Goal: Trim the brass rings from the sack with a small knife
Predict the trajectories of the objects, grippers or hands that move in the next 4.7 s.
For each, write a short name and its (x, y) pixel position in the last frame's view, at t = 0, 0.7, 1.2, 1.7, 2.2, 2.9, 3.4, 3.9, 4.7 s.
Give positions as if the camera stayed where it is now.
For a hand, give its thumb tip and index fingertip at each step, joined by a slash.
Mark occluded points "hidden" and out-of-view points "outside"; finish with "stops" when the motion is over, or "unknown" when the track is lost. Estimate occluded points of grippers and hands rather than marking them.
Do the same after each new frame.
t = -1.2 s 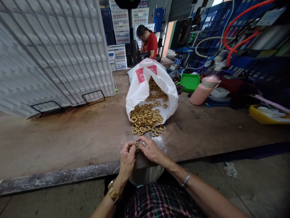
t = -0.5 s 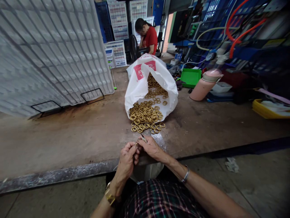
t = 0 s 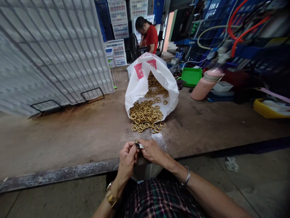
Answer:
small knife with white handle: (140, 146) (133, 146) (139, 138) (141, 136) (143, 138) (142, 142) (142, 142) (143, 140) (145, 130)
handful of brass rings: hidden (121, 158) hidden hidden hidden hidden hidden hidden (129, 157)
left hand: (137, 144)/(137, 147) (122, 147)/(124, 147) unknown
right hand: (141, 148)/(139, 147) (137, 149)/(134, 143) (139, 142)/(134, 139) (137, 139)/(136, 141) (137, 141)/(139, 148) (136, 146)/(138, 150) (137, 145)/(139, 151) (137, 143)/(138, 150) (145, 132)/(142, 128)

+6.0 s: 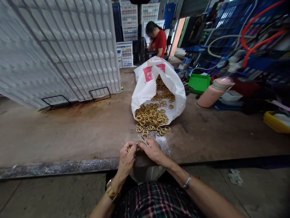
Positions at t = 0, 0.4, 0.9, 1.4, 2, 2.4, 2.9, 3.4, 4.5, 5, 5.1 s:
small knife with white handle: (145, 141) (144, 139) (145, 141) (144, 141) (143, 142) (141, 149) (140, 149) (147, 139) (147, 139) (144, 142) (144, 142)
handful of brass rings: (129, 149) (129, 150) hidden hidden hidden hidden hidden (134, 163) (130, 151) stops
brass ring: (145, 133) (145, 133) (145, 133) (145, 133) (145, 133) (145, 133) (145, 133) (145, 133) (140, 146) (136, 147) (136, 148)
left hand: (137, 143)/(136, 147) (136, 144)/(135, 147) (138, 147)/(138, 150) (138, 147)/(139, 151) (137, 148)/(138, 152) (136, 147)/(136, 151) (136, 148)/(136, 152) (137, 152)/(138, 158) (139, 147)/(139, 143) (138, 147)/(138, 151) (138, 147)/(138, 151)
right hand: (139, 142)/(142, 149) (138, 140)/(138, 145) (138, 143)/(139, 147) (138, 143)/(139, 148) (139, 143)/(138, 148) (144, 151)/(140, 150) (143, 152)/(140, 150) (150, 142)/(147, 139) (141, 146)/(141, 145) (139, 143)/(141, 150) (139, 144)/(141, 150)

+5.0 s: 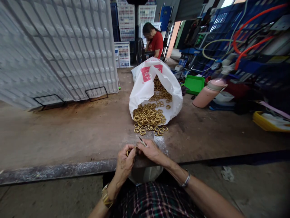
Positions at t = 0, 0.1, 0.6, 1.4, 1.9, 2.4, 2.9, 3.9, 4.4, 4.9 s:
small knife with white handle: (143, 142) (143, 143) (144, 145) (145, 137) (144, 134) (137, 130) (138, 134) (140, 139) (138, 144) (135, 144)
handful of brass rings: (128, 152) (128, 153) (128, 153) (133, 163) (131, 162) (127, 162) (128, 156) hidden hidden (123, 156)
brass ring: (136, 148) (136, 148) (135, 150) (136, 154) hidden hidden hidden hidden hidden hidden
brass ring: hidden hidden hidden hidden hidden hidden hidden (134, 143) (133, 146) (131, 148)
left hand: (136, 148)/(137, 151) (136, 148)/(137, 152) (136, 149)/(136, 153) (137, 152)/(138, 157) (134, 150)/(135, 150) (130, 148)/(130, 154) (130, 143)/(129, 142) (134, 144)/(134, 148) (132, 145)/(133, 149) (132, 148)/(132, 155)
right hand: (137, 144)/(139, 151) (137, 144)/(139, 151) (139, 146)/(138, 150) (147, 139)/(145, 137) (147, 136)/(145, 135) (139, 131)/(138, 128) (141, 135)/(137, 133) (135, 139)/(137, 145) (139, 146)/(136, 147) (140, 147)/(136, 146)

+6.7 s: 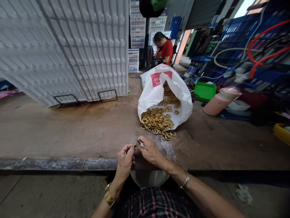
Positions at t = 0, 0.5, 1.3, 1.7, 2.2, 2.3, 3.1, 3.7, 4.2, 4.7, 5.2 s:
small knife with white handle: (141, 144) (143, 144) (140, 149) (139, 150) (155, 139) (155, 143) (155, 141) (154, 140) (151, 142) stops
handful of brass rings: (126, 153) (131, 160) (128, 154) (128, 155) (129, 162) (129, 161) (136, 160) (136, 153) stops
brass ring: hidden hidden hidden hidden (151, 146) (151, 145) (150, 144) (146, 142) (144, 144) stops
left hand: (134, 146)/(135, 149) (137, 147)/(137, 150) (136, 148)/(136, 153) (136, 148)/(135, 155) (131, 148)/(132, 153) (131, 147)/(132, 151) (141, 147)/(138, 150) (143, 143)/(142, 141) (143, 143)/(142, 146) (143, 145)/(143, 150) (144, 146)/(144, 151)
right hand: (137, 144)/(137, 145) (138, 143)/(141, 149) (142, 151)/(138, 150) (142, 153)/(138, 150) (155, 141)/(152, 140) (153, 143)/(152, 142) (153, 142)/(152, 143) (149, 139)/(148, 141) (147, 141)/(145, 143) (145, 143)/(144, 146) (144, 144)/(145, 148)

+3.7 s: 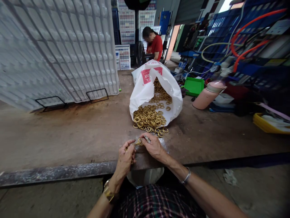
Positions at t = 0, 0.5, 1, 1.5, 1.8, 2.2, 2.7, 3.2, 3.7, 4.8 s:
small knife with white handle: (147, 139) (144, 141) (143, 142) (142, 142) (142, 141) (142, 147) (139, 149) (142, 141) (142, 143) (140, 144)
handful of brass rings: (128, 154) (127, 154) (126, 150) (128, 152) (127, 153) (127, 153) (127, 154) (131, 163) (130, 162) (128, 162)
brass ring: (138, 142) (137, 144) (136, 145) (135, 146) (135, 147) (136, 147) (135, 147) (137, 149) hidden hidden
left hand: (135, 143)/(135, 141) (134, 143)/(135, 147) (135, 145)/(135, 150) (136, 146)/(137, 151) (136, 147)/(136, 152) (135, 147)/(135, 153) (135, 149)/(135, 153) (136, 150)/(137, 155) (131, 146)/(133, 150) (132, 150)/(131, 153)
right hand: (142, 138)/(140, 140) (140, 141)/(138, 142) (137, 142)/(137, 146) (136, 143)/(138, 148) (136, 143)/(138, 148) (142, 148)/(139, 149) (142, 152)/(138, 150) (143, 144)/(141, 145) (135, 147)/(135, 151) (133, 147)/(133, 149)

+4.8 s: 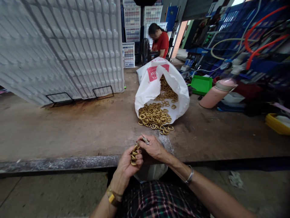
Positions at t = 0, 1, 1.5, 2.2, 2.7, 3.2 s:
small knife with white handle: (145, 140) (146, 142) (145, 140) (146, 140) (143, 149) (142, 146)
left hand: (137, 145)/(137, 148) (138, 148)/(137, 150) (138, 149)/(137, 151) (140, 150)/(139, 153) (137, 149)/(136, 152) (140, 151)/(138, 155)
right hand: (139, 142)/(138, 144) (138, 146)/(136, 146) (138, 143)/(138, 148) (139, 143)/(139, 149) (145, 151)/(141, 151) (147, 146)/(144, 145)

